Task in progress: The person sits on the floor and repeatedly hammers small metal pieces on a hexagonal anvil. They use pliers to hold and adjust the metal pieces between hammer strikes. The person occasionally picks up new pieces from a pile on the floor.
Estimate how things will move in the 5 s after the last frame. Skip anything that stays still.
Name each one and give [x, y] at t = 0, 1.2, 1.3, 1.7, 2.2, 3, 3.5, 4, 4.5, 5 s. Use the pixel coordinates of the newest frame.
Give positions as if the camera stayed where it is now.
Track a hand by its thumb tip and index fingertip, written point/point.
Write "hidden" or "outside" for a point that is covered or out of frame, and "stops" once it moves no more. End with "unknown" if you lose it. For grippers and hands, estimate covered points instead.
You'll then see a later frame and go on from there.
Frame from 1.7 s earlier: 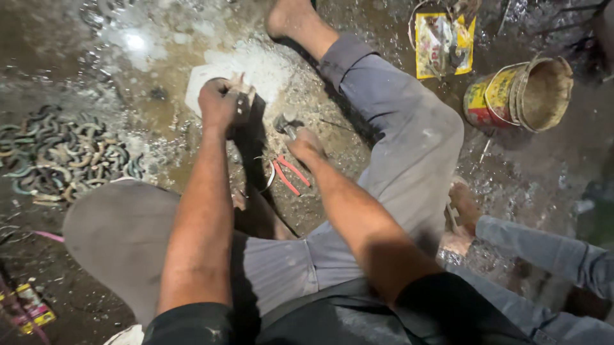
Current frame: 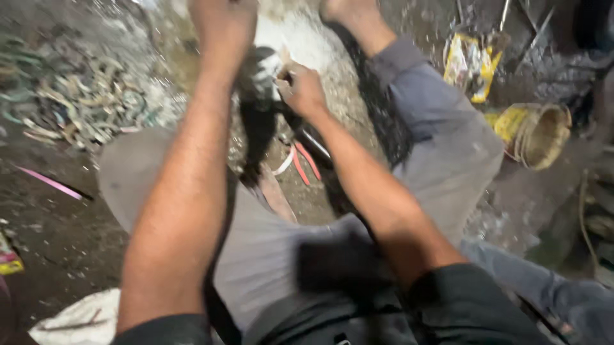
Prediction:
small curved metal piece: hidden [291, 37] [287, 41] [272, 62] [279, 59] [263, 37] [250, 20] [302, 28] [291, 30] hidden
left hand: outside [286, 49]/[283, 36] [287, 53]/[283, 38] [267, 55]/[251, 41] [269, 51]/[249, 24] [245, 19]/[238, 2] [254, 22]/[245, 10] [303, 26]/[301, 20] [282, 40]/[283, 18] [248, 24]/outside
right hand: [281, 80]/[284, 72] [297, 41]/[302, 37] [296, 44]/[301, 44] [281, 79]/[285, 74] [285, 82]/[285, 77] [290, 74]/[296, 72] [291, 75]/[296, 74] [309, 41]/[312, 38] [305, 38]/[310, 35] [290, 68]/[295, 68]

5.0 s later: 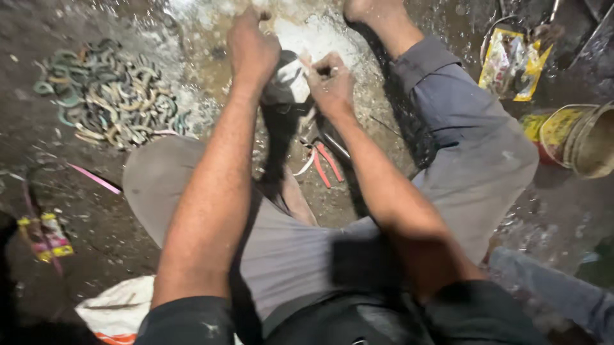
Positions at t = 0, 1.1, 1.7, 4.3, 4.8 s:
hexagonal metal anvil: [286, 81] [282, 72] [302, 58] [282, 71] [282, 71]
small curved metal piece: hidden hidden hidden [304, 42] [289, 34]
left hand: [264, 31]/[263, 8] [262, 32]/[255, 27] [246, 55]/[241, 49] unknown
right hand: [307, 71]/[311, 71] [261, 96]/[268, 76] [302, 35]/[315, 40] [312, 51]/[316, 45] [310, 81]/[310, 76]

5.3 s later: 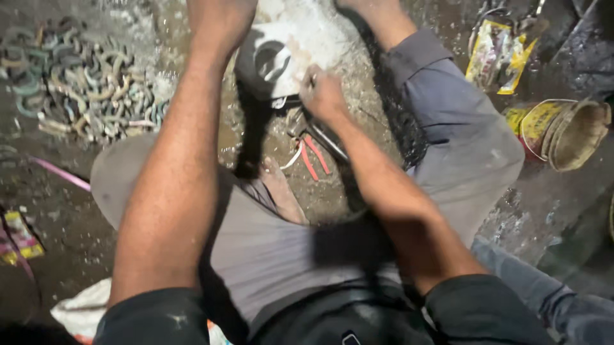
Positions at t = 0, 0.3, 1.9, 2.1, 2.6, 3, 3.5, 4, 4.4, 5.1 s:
red-handled pliers: [308, 150] [308, 150] [308, 150] [308, 150] [308, 150] [309, 152] [313, 154] [362, 83] [370, 76] [366, 79]
small curved metal piece: [269, 18] [259, 12] hidden hidden hidden hidden outside [339, 0] [348, 6] [344, 13]
left hand: outside [260, 13]/[254, 2] [266, 43]/[262, 33] unknown

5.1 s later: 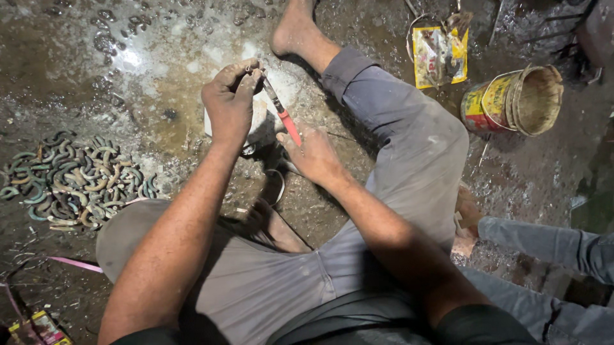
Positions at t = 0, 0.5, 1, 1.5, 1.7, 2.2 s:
small curved metal piece: [257, 70] [242, 69] [248, 66] [252, 71] [255, 76] [241, 79]
left hand: [253, 75]/[254, 63] [236, 65]/[243, 61] [243, 70]/[248, 63] [248, 75]/[251, 68] [248, 78]/[252, 71] [242, 87]/[244, 79]
right hand: [280, 136]/[289, 124] [271, 143]/[280, 140] [276, 142]/[288, 139] [276, 144]/[288, 145] [274, 144]/[288, 147] [287, 144]/[303, 140]

